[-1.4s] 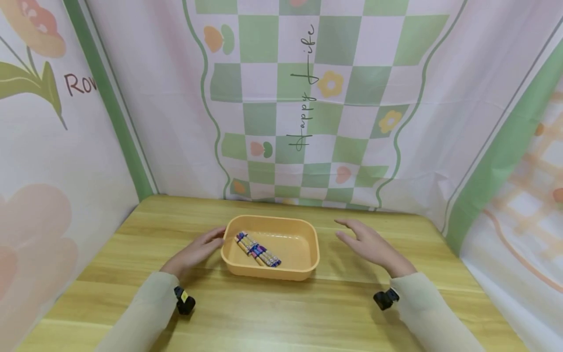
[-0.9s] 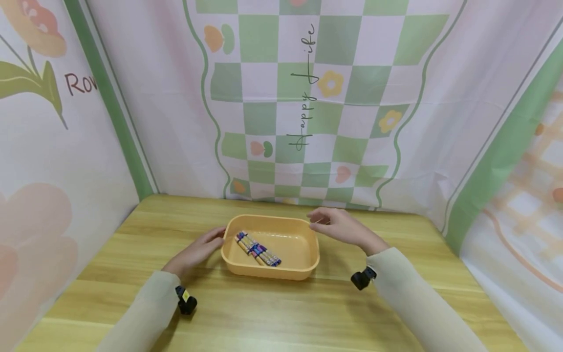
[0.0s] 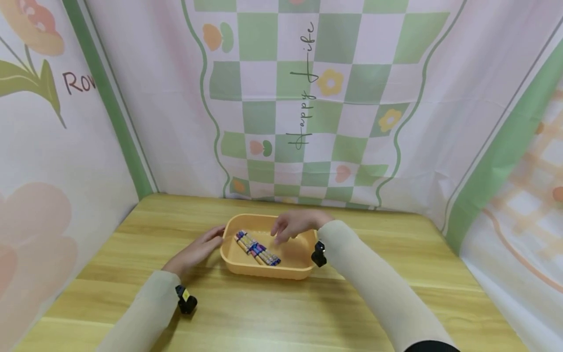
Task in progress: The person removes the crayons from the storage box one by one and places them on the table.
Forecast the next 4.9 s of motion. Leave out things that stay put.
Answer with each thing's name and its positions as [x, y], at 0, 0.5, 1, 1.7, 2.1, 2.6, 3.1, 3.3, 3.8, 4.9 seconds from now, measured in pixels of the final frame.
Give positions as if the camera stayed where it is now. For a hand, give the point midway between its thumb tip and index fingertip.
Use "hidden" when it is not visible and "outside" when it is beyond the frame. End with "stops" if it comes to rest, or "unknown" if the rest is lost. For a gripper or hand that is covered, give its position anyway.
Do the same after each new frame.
dark blue crayon: [270, 254] [270, 254] [271, 255] [273, 247] [287, 230] [322, 227] [339, 247] [341, 249] stops
right hand: [286, 239] [281, 246] [280, 252] [285, 247] [299, 231] [333, 227] [352, 247] [353, 249] [353, 249] [320, 218]

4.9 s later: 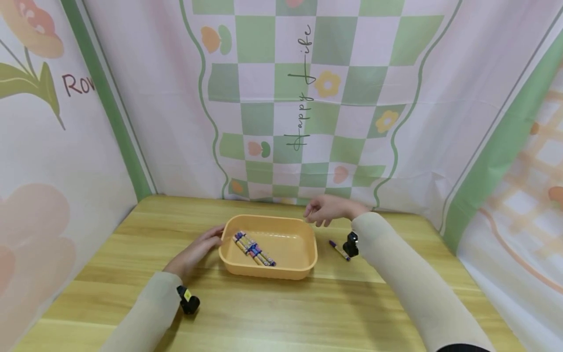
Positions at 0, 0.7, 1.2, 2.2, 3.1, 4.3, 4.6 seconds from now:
purple crayon: [266, 257] [266, 257] [266, 257] [268, 255] [299, 225] [344, 249] [343, 250]
right hand: [318, 219] [284, 235] [276, 249] [278, 254] [311, 225] [356, 249] [353, 248]

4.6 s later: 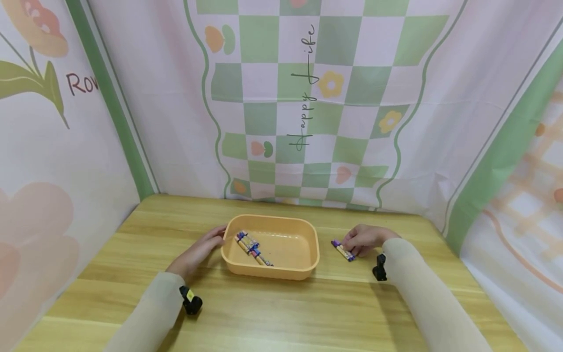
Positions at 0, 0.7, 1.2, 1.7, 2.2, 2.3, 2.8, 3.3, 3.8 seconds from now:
right hand: [355, 249] [351, 231] [331, 218] [301, 221] [281, 240] [279, 242] [274, 254] [275, 257] [280, 248]

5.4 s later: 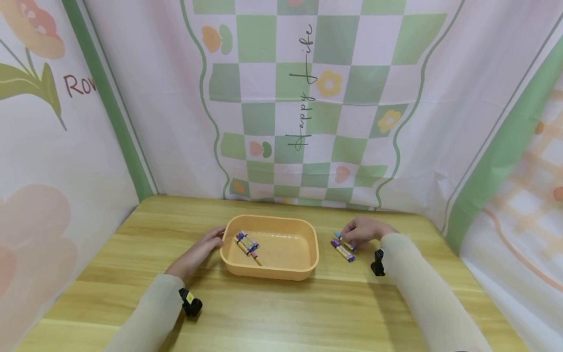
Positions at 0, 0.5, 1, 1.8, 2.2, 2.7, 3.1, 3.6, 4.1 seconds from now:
right hand: [355, 239] [356, 245] [357, 242] [328, 219] [308, 221] [285, 236] [272, 249] [271, 259] [272, 260]

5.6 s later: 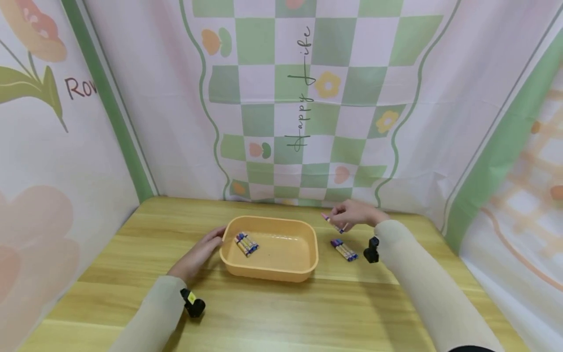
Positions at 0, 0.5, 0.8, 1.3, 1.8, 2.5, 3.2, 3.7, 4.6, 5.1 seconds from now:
pink crayon: [333, 224] [354, 244] [352, 247] stops
right hand: [342, 221] [362, 241] [362, 245] [362, 243] [355, 228] [307, 212] [271, 230] [262, 237] [265, 241] [272, 244]

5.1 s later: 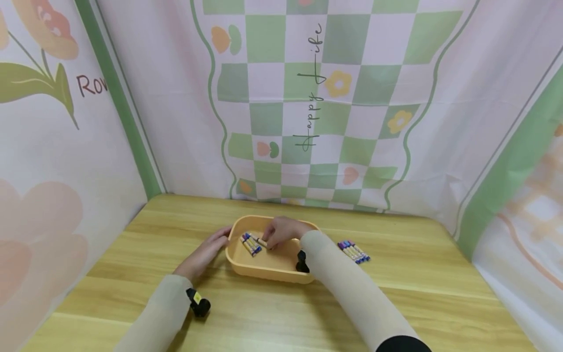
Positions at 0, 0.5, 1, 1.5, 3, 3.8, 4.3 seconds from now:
pale peach crayon: [260, 242] [279, 227] [321, 220] [355, 238] [363, 250] stops
right hand: [278, 245] [295, 229] [337, 224] [372, 241] [361, 229] [296, 224] [272, 239]

